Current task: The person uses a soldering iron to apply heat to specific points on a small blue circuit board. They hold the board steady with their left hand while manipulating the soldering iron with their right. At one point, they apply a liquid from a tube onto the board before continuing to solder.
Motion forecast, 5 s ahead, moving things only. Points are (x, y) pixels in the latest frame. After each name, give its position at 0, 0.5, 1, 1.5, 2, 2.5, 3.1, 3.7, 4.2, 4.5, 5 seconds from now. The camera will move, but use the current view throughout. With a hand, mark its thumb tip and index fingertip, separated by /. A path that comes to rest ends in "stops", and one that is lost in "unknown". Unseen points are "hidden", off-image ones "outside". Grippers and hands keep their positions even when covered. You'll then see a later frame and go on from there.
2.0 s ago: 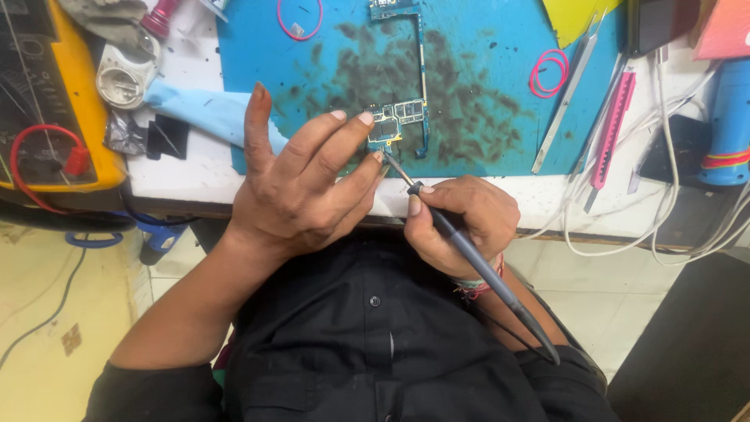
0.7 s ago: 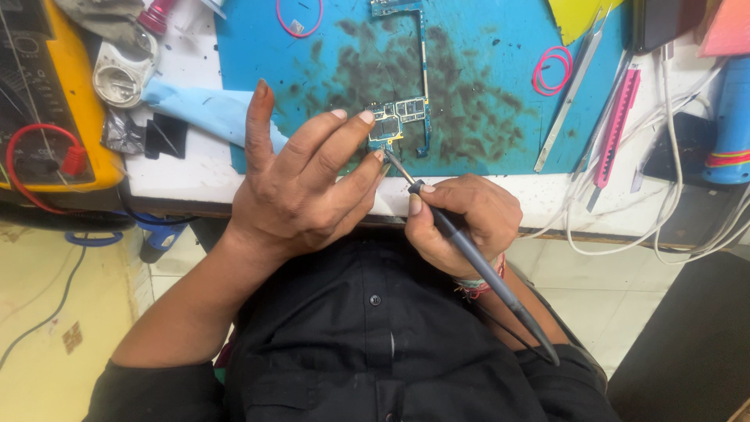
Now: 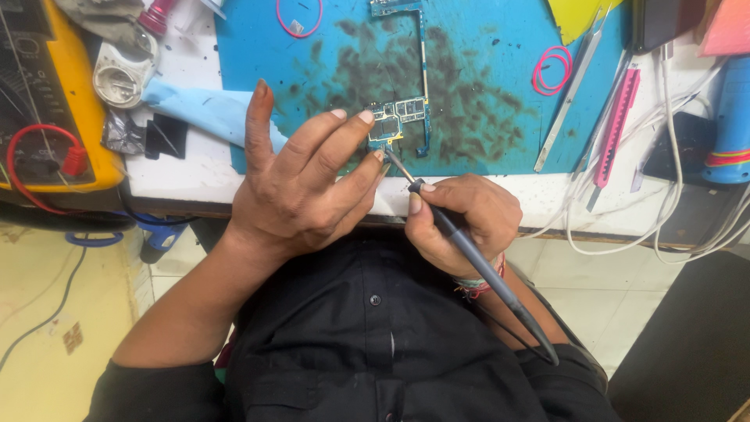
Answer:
grey soldering iron: (464, 244) (463, 244) (463, 244) (462, 243) (462, 243) (476, 244) (512, 232) (513, 277) (487, 235) (490, 232) (486, 238)
small blue circuit board: (395, 120) (395, 118) (395, 119) (394, 118) (396, 118) (393, 129) (384, 142) (393, 160) (391, 158) (390, 165) (393, 165)
left hand: (380, 170)/(373, 160) (376, 171)/(373, 159) (376, 172)/(373, 159) (376, 172)/(373, 159) (376, 173)/(373, 160) (377, 183)/(371, 124) (376, 179)/(357, 120) (357, 188)/(382, 140) (381, 187)/(372, 147) (378, 192)/(375, 152) (384, 190)/(385, 150)
right hand: (416, 195)/(432, 190) (416, 193)/(430, 189) (416, 193)/(429, 189) (414, 194)/(430, 187) (415, 191)/(431, 187) (442, 199)/(458, 185) (473, 176)/(488, 167) (468, 209)/(476, 210) (443, 185)/(460, 176) (444, 183)/(459, 170) (437, 188)/(453, 184)

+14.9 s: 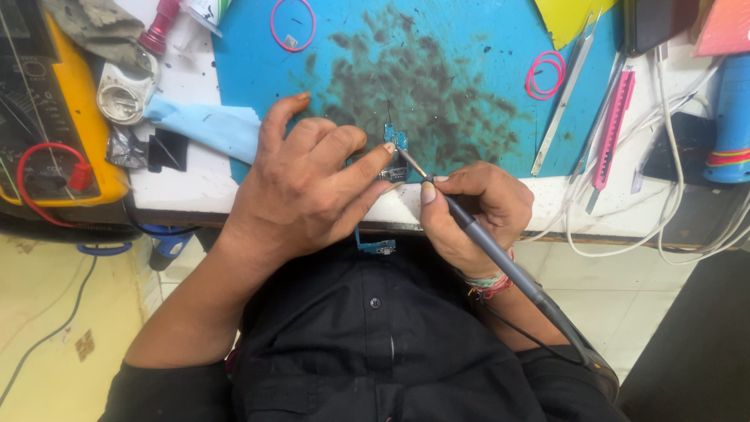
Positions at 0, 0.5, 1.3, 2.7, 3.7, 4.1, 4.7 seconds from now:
grey soldering iron: (479, 238) (479, 238) (478, 235) (476, 234) (477, 235) (476, 234) (475, 216)
right hand: (429, 183)/(446, 184) (429, 183)/(445, 184) (429, 182)/(444, 183) (425, 182)/(441, 181) (426, 181)/(442, 179) (425, 180)/(441, 180) (436, 175)/(460, 166)

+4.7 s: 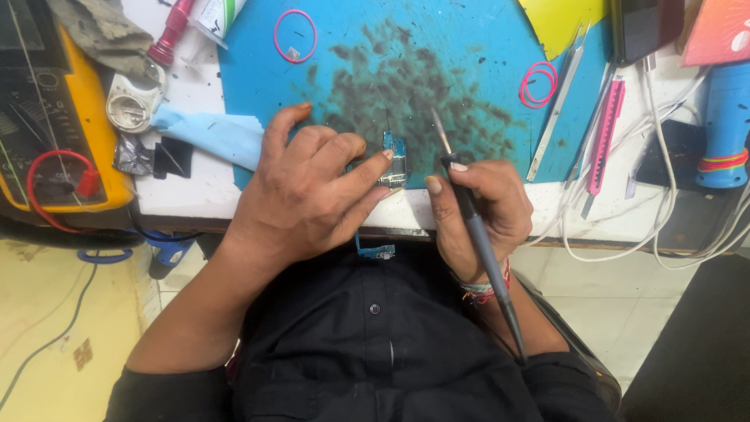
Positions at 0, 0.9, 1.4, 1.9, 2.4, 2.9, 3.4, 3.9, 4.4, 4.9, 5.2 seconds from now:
grey soldering iron: (473, 219) (497, 230) stops
right hand: (436, 179)/(459, 171) (444, 187)/(456, 184) stops

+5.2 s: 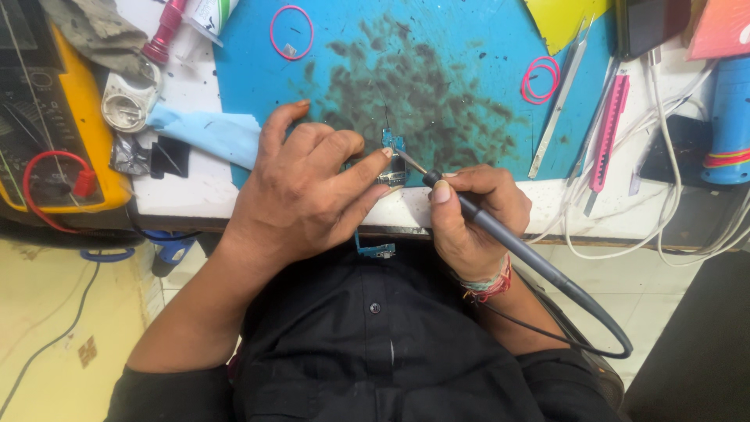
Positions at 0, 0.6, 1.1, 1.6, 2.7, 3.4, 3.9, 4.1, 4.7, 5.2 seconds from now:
grey soldering iron: (492, 226) (493, 226) (493, 227) (492, 226) (492, 224) (496, 221) (493, 207) (493, 216) (485, 214) (480, 221)
small blue circuit board: (394, 165) (395, 166) (395, 166) (395, 165) (395, 166) (387, 152) (358, 153) (359, 136) (374, 140) (389, 117)
left hand: (385, 189)/(383, 153) (386, 189)/(382, 155) (385, 190)/(382, 156) (385, 189)/(383, 155) (386, 189)/(383, 155) (376, 174)/(369, 142) (342, 194)/(370, 113) (365, 174)/(338, 101) (363, 181)/(365, 120) (373, 171)/(367, 154)
right hand: (442, 185)/(456, 181) (442, 185)/(456, 181) (442, 185)/(456, 180) (442, 184)/(454, 179) (441, 183)/(455, 177) (456, 178)/(463, 164) (462, 177)/(483, 146) (462, 185)/(474, 162) (448, 176)/(471, 158) (430, 181)/(446, 170)

